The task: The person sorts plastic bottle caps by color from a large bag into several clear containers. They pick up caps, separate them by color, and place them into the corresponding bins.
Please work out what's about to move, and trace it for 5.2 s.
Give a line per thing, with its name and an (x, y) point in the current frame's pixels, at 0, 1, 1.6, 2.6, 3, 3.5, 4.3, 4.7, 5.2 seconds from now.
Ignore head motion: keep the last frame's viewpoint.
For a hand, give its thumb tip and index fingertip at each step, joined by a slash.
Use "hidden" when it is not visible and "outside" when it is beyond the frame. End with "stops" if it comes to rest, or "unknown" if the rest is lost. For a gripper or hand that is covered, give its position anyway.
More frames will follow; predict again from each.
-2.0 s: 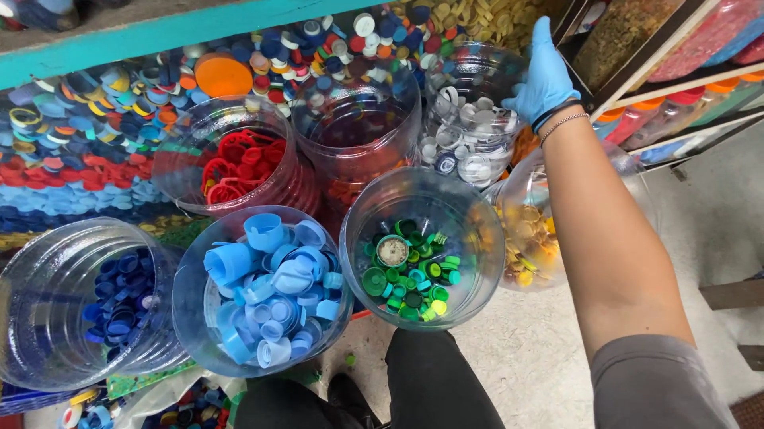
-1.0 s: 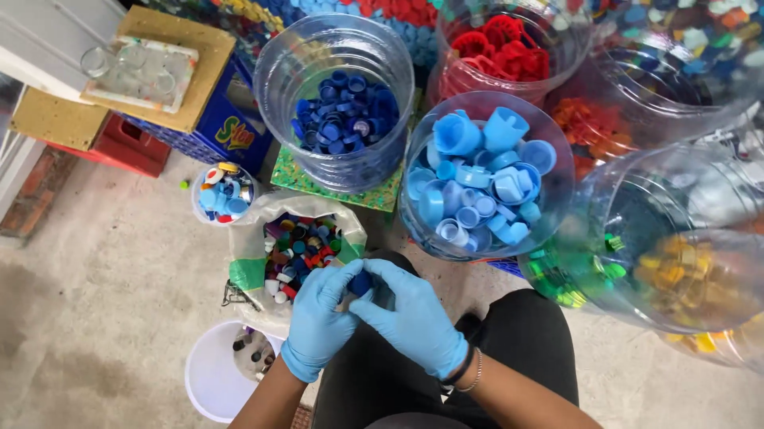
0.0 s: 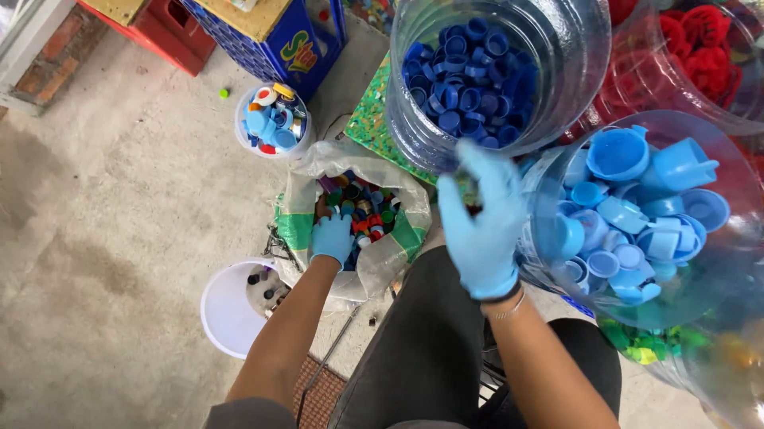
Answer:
small turquoise cap: hidden hidden hidden (395, 246) (460, 270) (650, 268) stops
small navy cap: hidden hidden hidden (380, 251) (415, 258) (420, 260) hidden hidden hidden
left hand: (351, 236)/(346, 220) (363, 233)/(366, 198) (354, 247)/(351, 231) (397, 263)/(386, 233) (415, 269)/(407, 252) (420, 276)/(410, 257) (367, 186)/(370, 178) (347, 234)/(345, 213) (346, 230)/(339, 228)
right hand: (443, 175)/(455, 143) (381, 248)/(384, 218) (472, 166)/(488, 129) (405, 260)/(406, 234) (479, 271)/(477, 260) (717, 289)/(733, 270) (676, 293)/(692, 275) (631, 302)/(647, 281) (599, 302)/(609, 283)

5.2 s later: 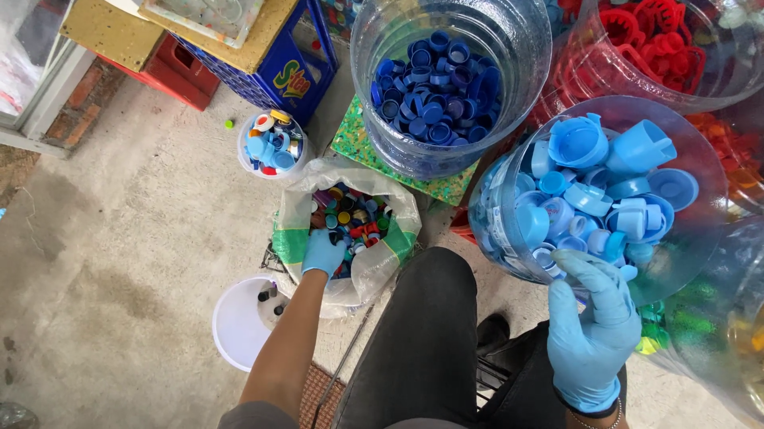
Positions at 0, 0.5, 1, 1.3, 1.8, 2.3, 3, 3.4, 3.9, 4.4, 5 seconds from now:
red cap: hidden hidden hidden hidden (336, 232) (370, 234) (440, 248) (680, 172) hidden hidden hidden
pale blue cap: hidden hidden hidden hidden (332, 236) (360, 245) (367, 243) (376, 242) (410, 233) (432, 248) (610, 211)
orange cap: hidden hidden hidden hidden hidden hidden (381, 252) (392, 251) (426, 249) (438, 260) (451, 273)
white cap: hidden hidden hidden hidden (328, 241) (354, 252) (366, 257) (377, 257) (411, 256) (429, 274) (439, 258)
dark red cap: hidden hidden hidden hidden hidden (345, 252) (355, 259) (365, 260) (400, 261) (416, 275) (431, 268)
left hand: (342, 239)/(336, 238) (369, 242)/(375, 212) (373, 237)/(373, 231) (369, 237)/(371, 234) (338, 216)/(342, 218) (365, 214)/(380, 217) (372, 224)/(393, 225) (373, 222)/(399, 220) (395, 218)/(428, 211) (413, 228)/(440, 222) (425, 239)/(460, 223)
right hand: (558, 280)/(564, 260) (561, 282)/(567, 264) (561, 279)/(566, 260) (564, 280)/(567, 262) (541, 278)/(545, 260) (389, 264)/(382, 238) (427, 257)/(422, 226) (649, 179)/(695, 143) (643, 107)/(662, 64) (451, 252)/(437, 240) (595, 234)/(617, 180)

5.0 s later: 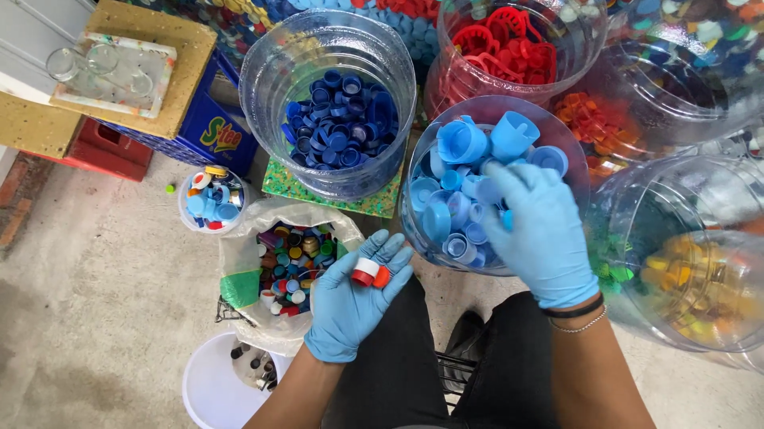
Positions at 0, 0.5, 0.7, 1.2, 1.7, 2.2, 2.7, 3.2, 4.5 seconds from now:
orange cap: (381, 278) (407, 277) (422, 276) outside hidden hidden hidden hidden hidden
white cap: (366, 267) (382, 270) (388, 270) (401, 288) (451, 275) (493, 277) (465, 261) (455, 255) (717, 282)
dark red cap: (362, 278) (377, 282) (383, 282) (395, 300) (450, 290) (507, 285) (480, 267) (547, 139) hidden
left hand: (348, 252)/(381, 231) (373, 256)/(394, 236) (378, 259)/(402, 240) (398, 263)/(429, 259) (440, 271)/(458, 262) (486, 283)/(482, 259) (458, 264)/(459, 242) (457, 260)/(457, 237) (583, 289)/(555, 222)
right hand: (483, 213)/(483, 164) (386, 284)/(396, 274) (414, 281)/(426, 283) (753, 134)/outside outside (517, 299)/(522, 256) (489, 281)/(486, 243) (546, 146)/(540, 126) (715, 278)/(714, 255)

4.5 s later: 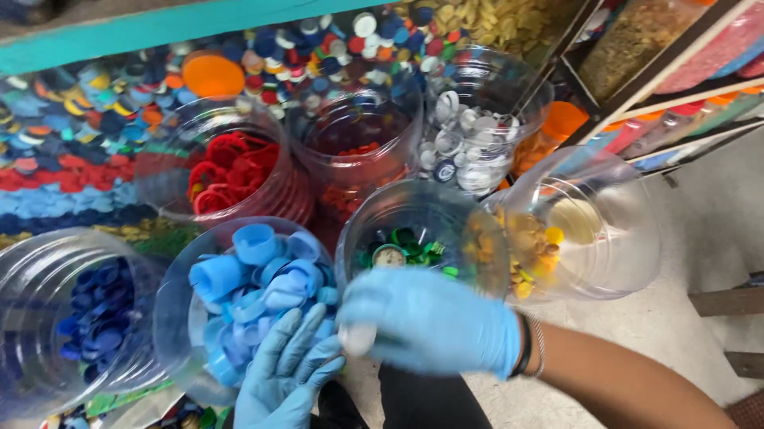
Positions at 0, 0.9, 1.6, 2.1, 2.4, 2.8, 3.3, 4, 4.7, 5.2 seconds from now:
green cap: hidden hidden hidden hidden (197, 410) outside (333, 402) hidden hidden hidden
left hand: (312, 384)/(294, 318) outside outside (223, 409)/(226, 398) (203, 411)/(200, 408) outside outside outside (210, 391)/(217, 390) (194, 409)/(190, 404)
right hand: (355, 335)/(343, 318) (499, 105)/(498, 78) outside/(319, 420) outside outside outside (342, 392)/(315, 377) (504, 286)/(477, 246) outside/(322, 424) outside/(298, 428)

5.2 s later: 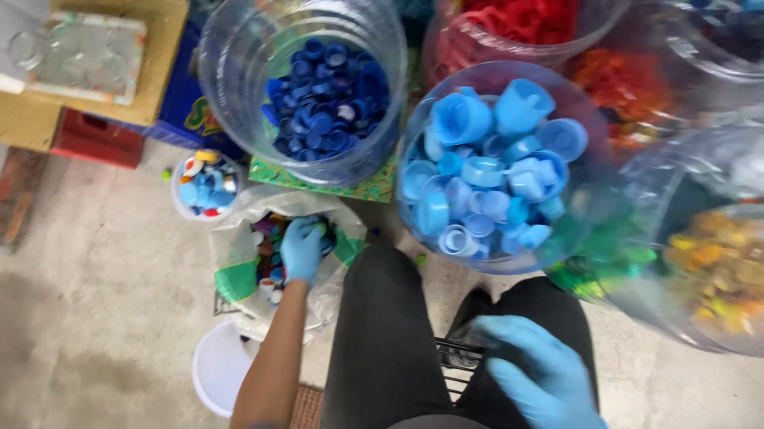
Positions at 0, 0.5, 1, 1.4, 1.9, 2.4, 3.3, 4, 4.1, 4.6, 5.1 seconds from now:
lime green cap: hidden (486, 360) outside hidden hidden hidden hidden hidden hidden hidden hidden
large teal cap: hidden hidden hidden hidden hidden hidden (280, 270) (439, 231) (506, 201) (529, 192) (529, 192)
left hand: (320, 229)/(317, 223) (475, 357)/(468, 306) outside/(759, 280) (348, 260)/(358, 249) (315, 258)/(294, 235) (330, 255)/(329, 245) (305, 280)/(273, 250) (277, 240)/(296, 238) (288, 239)/(291, 237) (330, 258)/(319, 240) (331, 262)/(325, 253)
right hand: (491, 363)/(486, 326) (507, 386)/(512, 349) outside (735, 376)/outside (427, 397)/(426, 351) (434, 363)/(429, 320) (371, 354)/(362, 310) (435, 270)/(445, 213) (494, 240)/(512, 172) (530, 297)/(553, 255) (486, 319)/(498, 281)

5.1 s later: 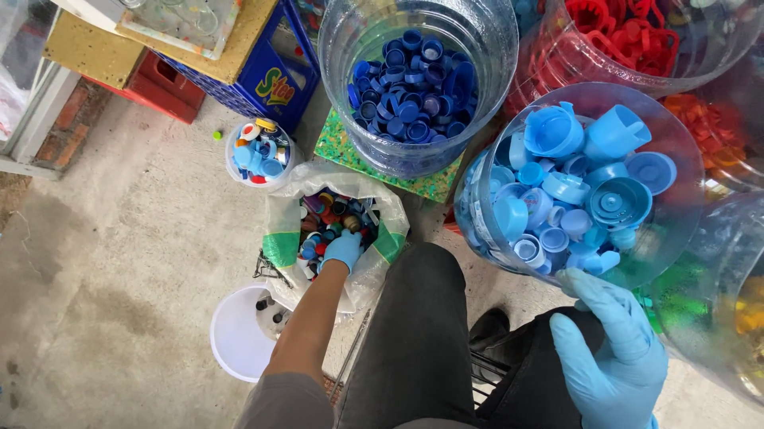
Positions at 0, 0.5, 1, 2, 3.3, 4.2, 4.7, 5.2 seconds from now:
blue cap with pale rim: hidden hidden hidden (342, 203) (624, 208) (603, 204) stops
bunch of dark blue caps: hidden (322, 228) (327, 242) (330, 229) (366, 243) (360, 249) (389, 180) hidden
small translucent gray cap: hidden hidden hidden (332, 229) (350, 247) (341, 254) (331, 257) hidden
left hand: (362, 247)/(358, 237) (330, 221)/(325, 224) (320, 214)/(331, 211) (310, 212)/(327, 199) (339, 222)/(357, 203) (342, 217)/(343, 210) (324, 233)/(342, 212) (326, 230)/(326, 229)
right hand: (556, 315)/(576, 281) (469, 303)/(469, 270) (323, 264)/(324, 228) (334, 245)/(328, 226) (633, 208)/(639, 188) (353, 262)/(347, 230) (379, 190)/(367, 164) (410, 65)/(433, 16)

